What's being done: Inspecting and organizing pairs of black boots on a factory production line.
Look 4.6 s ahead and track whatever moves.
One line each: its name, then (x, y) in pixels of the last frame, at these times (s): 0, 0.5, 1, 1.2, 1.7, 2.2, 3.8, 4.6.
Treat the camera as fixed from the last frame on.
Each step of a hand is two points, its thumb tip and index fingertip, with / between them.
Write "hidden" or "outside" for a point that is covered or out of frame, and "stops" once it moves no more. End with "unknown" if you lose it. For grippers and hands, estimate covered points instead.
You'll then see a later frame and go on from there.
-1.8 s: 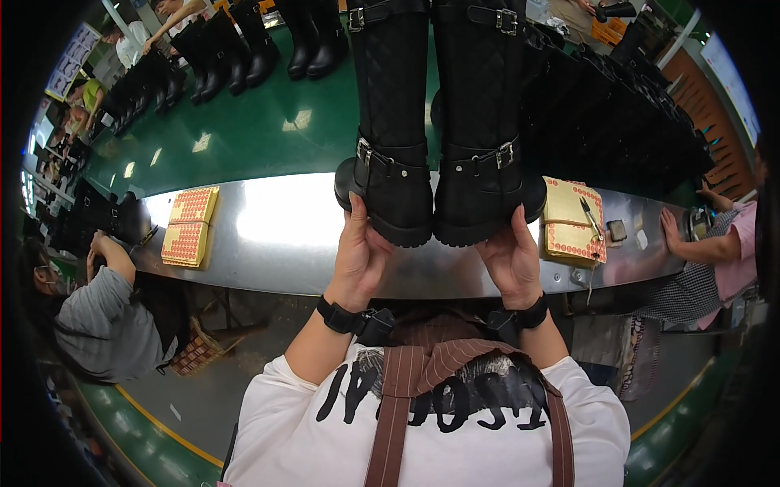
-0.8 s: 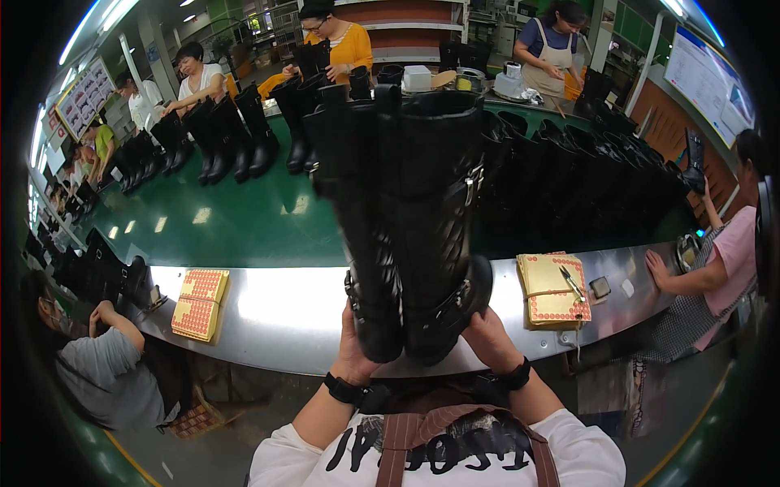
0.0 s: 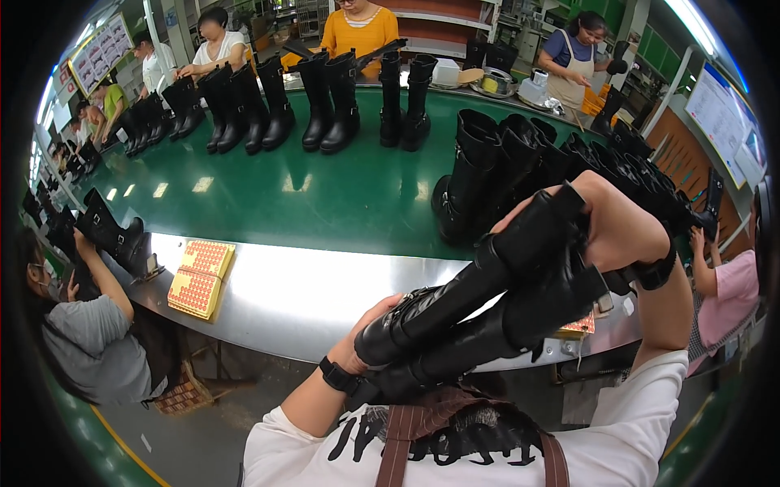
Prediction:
tall black buckled boot: (469, 282) (525, 28) (475, 99) (466, 106) (471, 88) stops
tall black buckled boot: (500, 329) (548, 48) (457, 113) (450, 110) (444, 106) stops
tall black buckled boot: (466, 177) (466, 177) (466, 177) (466, 177) (466, 177) (463, 176) (401, 341) (401, 250)
tall black buckled boot: (509, 170) (509, 170) (509, 170) (509, 170) (509, 170) (496, 200) (559, 263) (559, 263)
left hand: (403, 299)/(431, 298) (331, 283)/(354, 282) (336, 290)/(357, 290) (337, 292)/(359, 293) (338, 286)/(361, 288) (358, 287)/(365, 281) (394, 428)/(411, 421) (406, 318)/(342, 254)
right hand: (539, 277)/(517, 230) (611, 10)/(604, 13) (482, 74)/(493, 65) (470, 77)/(470, 59) (488, 50)/(493, 39) (479, 165)/(503, 155) (456, 269)/(453, 272) (440, 321)/(440, 313)

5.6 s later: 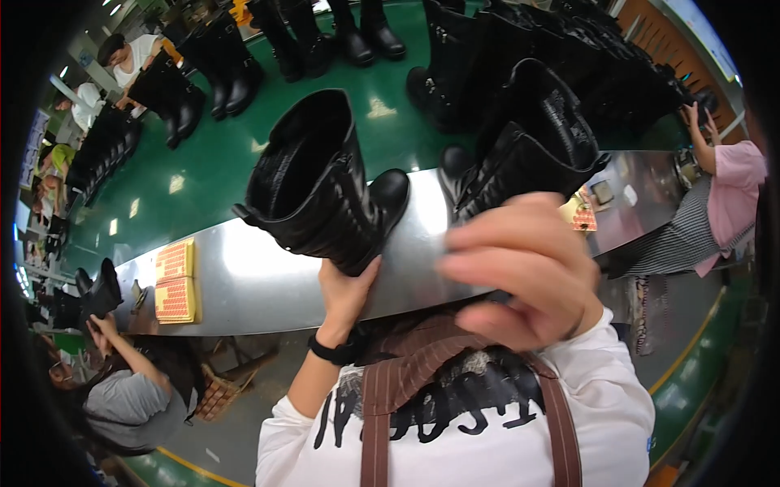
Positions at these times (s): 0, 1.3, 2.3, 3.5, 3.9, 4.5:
tall black buckled boot: (323, 189) (314, 191) (322, 184) (310, 234) (362, 284) (344, 137)
tall black buckled boot: (524, 146) (539, 166) (524, 166) (533, 192) (489, 263) (478, 124)
left hand: (377, 259)/(352, 237) (469, 242)/(464, 247) (367, 268)/(347, 249) (387, 247)/(387, 219) (352, 222)/(356, 201) (340, 223)/(378, 204)
right hand: (456, 307)/(468, 244) (487, 256)/(489, 227) (473, 258)/(476, 212) (460, 247)/(443, 213) (471, 191)/(453, 164) (472, 197)/(438, 199)

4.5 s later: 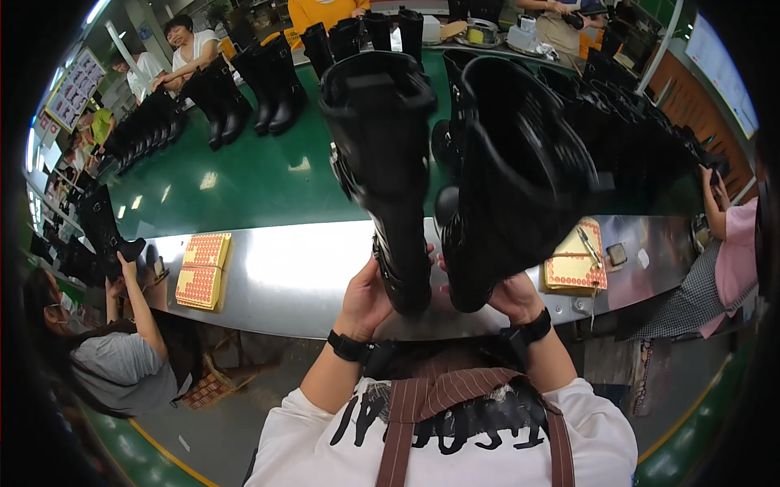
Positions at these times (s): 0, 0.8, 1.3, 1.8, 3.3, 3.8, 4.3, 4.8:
tall black buckled boot: (388, 177) (382, 160) (389, 165) (449, 216) (512, 29) (490, 6) (474, 41) (480, 37)
tall black buckled boot: (506, 183) (467, 157) (466, 159) (528, 267) (506, 86) (463, 20) (452, 54) (450, 46)
left hand: (373, 252)/(408, 241) (353, 249)/(384, 230) (360, 247)/(397, 232) (399, 251)/(434, 242) (360, 222)/(403, 222) (347, 225)/(368, 222) (353, 231)/(369, 231) (355, 225)/(370, 224)
right hand: (491, 247)/(461, 245) (505, 244)/(482, 233) (499, 249)/(474, 239) (554, 257)/(589, 121) (632, 6)/outside outside (473, 23)/(473, 17) outside

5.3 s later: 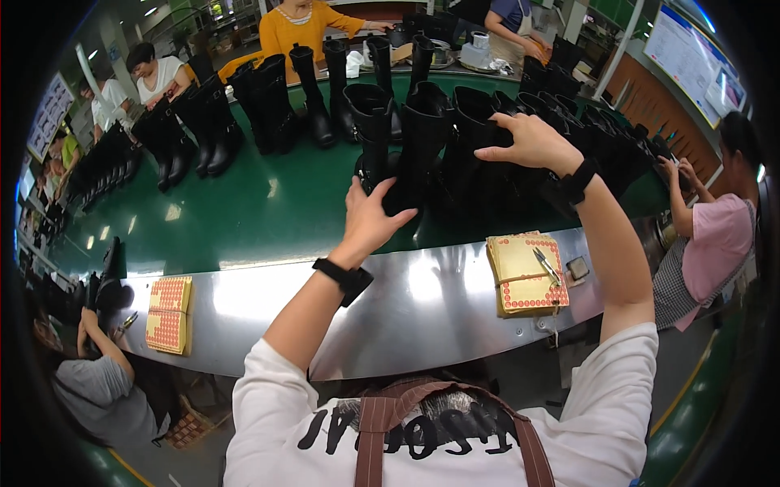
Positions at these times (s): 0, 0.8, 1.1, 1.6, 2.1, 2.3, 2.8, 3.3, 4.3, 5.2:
pair of tall black boots: (396, 146) (216, 146) (182, 192) stops
pair of tall black boots: (487, 152) (470, 159) (462, 156) (462, 159) (374, 159) (323, 148) (290, 172) (299, 177) stops
tall black buckled boot: hidden hidden hidden hidden (530, 151) (530, 151) (530, 151) (512, 153) (457, 247) (439, 242)
tall black buckled boot: hidden hidden hidden hidden hidden (560, 159) (560, 159) (546, 160) (531, 208) (519, 253)
left hand: (410, 213)/(388, 181) (226, 168)/(219, 169) (189, 202)/(181, 208) (214, 224)/(197, 222) (353, 252)/(321, 209) (324, 207)/(286, 173) (296, 224)/(276, 201) (321, 296)/(327, 275) unknown
right hand: (481, 154)/(492, 120) (470, 147)/(487, 124) (465, 143)/(482, 119) (455, 145)/(470, 120) (376, 118)/(398, 104) (295, 134)/(309, 119) (368, 153)/(377, 101) (534, 141)/(546, 130) (477, 258)/(515, 257) (521, 324)/(586, 238)

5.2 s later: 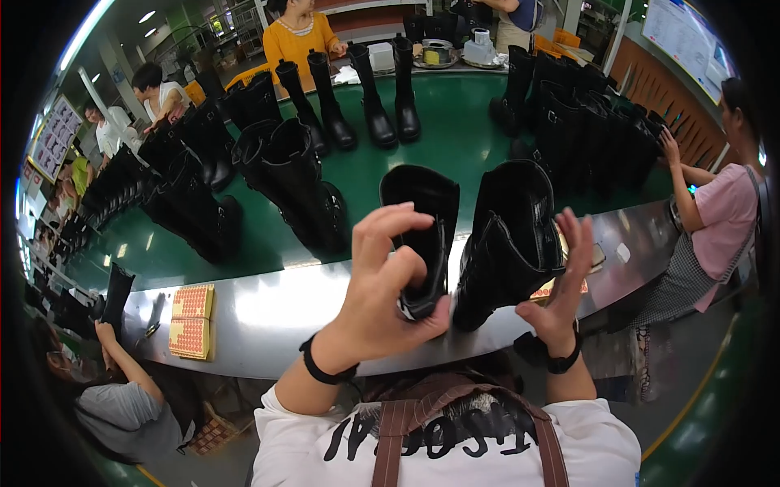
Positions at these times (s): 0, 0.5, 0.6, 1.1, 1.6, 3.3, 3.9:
tall black buckled boot: (418, 237) (400, 245) (404, 262) (368, 322) (381, 282) (426, 279) (396, 300)
tall black buckled boot: (506, 243) (518, 241) (518, 252) (495, 344) (530, 274) (534, 241) (534, 241)
left hand: (437, 292)/(413, 282) (387, 334)/(391, 299) (400, 374)/(418, 333) (389, 423)/(412, 410) (381, 366)/(381, 351) (395, 338)/(390, 321) (390, 334)/(385, 316)
right hand: (510, 314)/(577, 225) (480, 310)/(485, 286) (481, 319)/(482, 292) (468, 329)/(476, 301) (488, 305)/(495, 289) (407, 324)/(415, 337) (443, 326)/(447, 347)

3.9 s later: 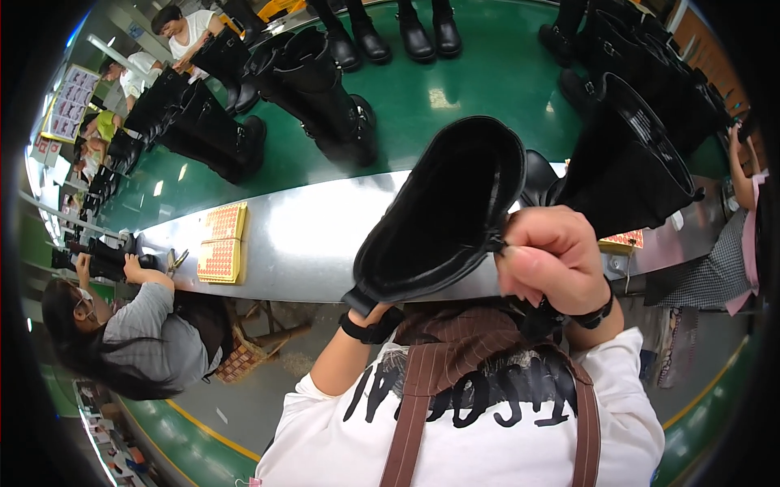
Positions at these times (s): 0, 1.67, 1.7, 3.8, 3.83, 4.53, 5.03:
tall black buckled boot: (439, 219) (355, 173) (355, 173) (385, 200) (384, 200) (378, 162) (402, 181)
tall black buckled boot: (615, 164) (615, 166) (615, 165) (572, 195) (571, 196) (574, 165) (572, 196)
left hand: (428, 259)/(424, 239) (541, 235)/(529, 226) (542, 235)/(530, 228) (412, 219)/(448, 205) (412, 220)/(447, 206) (435, 226)/(408, 226) (526, 221)/(513, 215)
right hand: (499, 256)/(499, 283) (567, 239)/(573, 199) (564, 243)/(571, 201) (547, 227)/(513, 210) (546, 228)/(513, 211) (519, 204)/(520, 193) (554, 204)/(537, 191)

